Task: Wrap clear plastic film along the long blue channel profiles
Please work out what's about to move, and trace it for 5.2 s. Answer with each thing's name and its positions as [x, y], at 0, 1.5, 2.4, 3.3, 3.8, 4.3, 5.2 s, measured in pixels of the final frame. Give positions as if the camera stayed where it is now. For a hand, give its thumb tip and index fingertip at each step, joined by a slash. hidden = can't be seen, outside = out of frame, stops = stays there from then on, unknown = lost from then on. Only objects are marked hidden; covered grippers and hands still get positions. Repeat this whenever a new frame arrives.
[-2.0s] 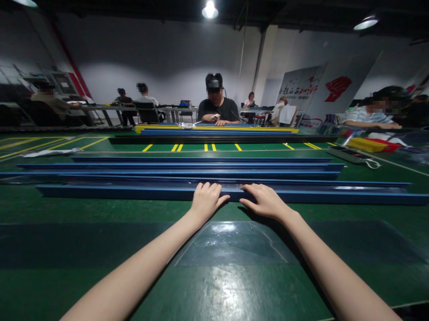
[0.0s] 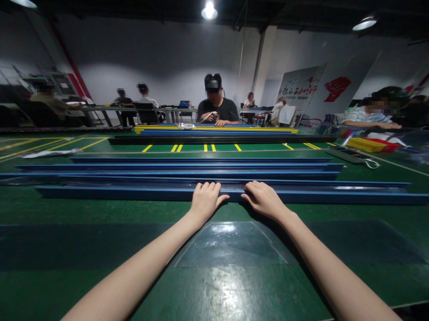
long blue channel profile: [233, 192] [236, 192] [246, 193] [247, 193] [247, 193] [247, 192] [244, 193]
right hand: [242, 195]/[245, 195] [244, 193]/[247, 194] [261, 193]/[264, 195] [261, 194]/[263, 195] [261, 193]/[264, 195] [255, 194]/[261, 193] [243, 193]/[249, 194]

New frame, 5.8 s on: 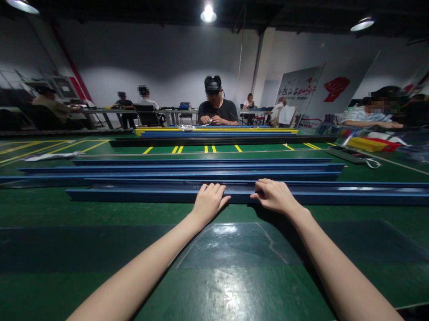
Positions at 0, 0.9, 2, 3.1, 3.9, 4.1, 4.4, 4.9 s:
long blue channel profile: [249, 194] [256, 194] [256, 194] [262, 195] stops
right hand: [253, 194]/[259, 195] [259, 194]/[266, 195] [248, 196]/[254, 194] [251, 198]/[251, 193] [249, 199]/[248, 193] [248, 199]/[248, 192] [248, 199]/[246, 191] [248, 200]/[245, 190]

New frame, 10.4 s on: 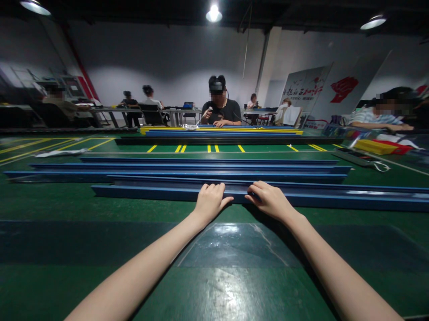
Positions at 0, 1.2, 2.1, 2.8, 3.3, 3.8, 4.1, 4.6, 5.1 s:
long blue channel profile: [265, 195] [266, 195] [266, 195] [266, 195] [267, 195] [276, 195] stops
right hand: [248, 196]/[250, 196] [248, 196]/[250, 196] [248, 195]/[250, 196] [250, 194]/[251, 196] [252, 193]/[253, 196] [269, 194]/[270, 198] [267, 194]/[269, 197] [249, 195]/[255, 195] [250, 194]/[258, 195]

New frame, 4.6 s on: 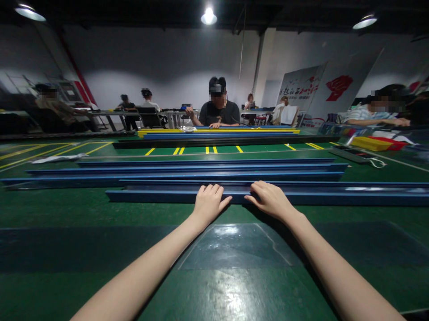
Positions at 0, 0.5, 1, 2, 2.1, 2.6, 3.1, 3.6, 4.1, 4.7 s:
long blue channel profile: [276, 194] [275, 194] [281, 194] [281, 193] [281, 193] [277, 192] [269, 190] [268, 191] [267, 191] [270, 194]
left hand: [231, 197]/[223, 194] [230, 196]/[221, 193] [230, 196]/[220, 194] [231, 197]/[220, 194] [231, 197]/[220, 194] [228, 199]/[220, 194] [211, 200]/[208, 195] [197, 198]/[194, 194] [191, 198]/[188, 195] [186, 199]/[183, 195]
right hand: [248, 196]/[253, 195] [249, 195]/[257, 195] [260, 194]/[268, 196] [260, 194]/[268, 196] [260, 194]/[267, 196] [257, 196]/[264, 197] [237, 197]/[244, 196] [215, 198]/[223, 194] [211, 197]/[221, 195] [212, 197]/[221, 196]

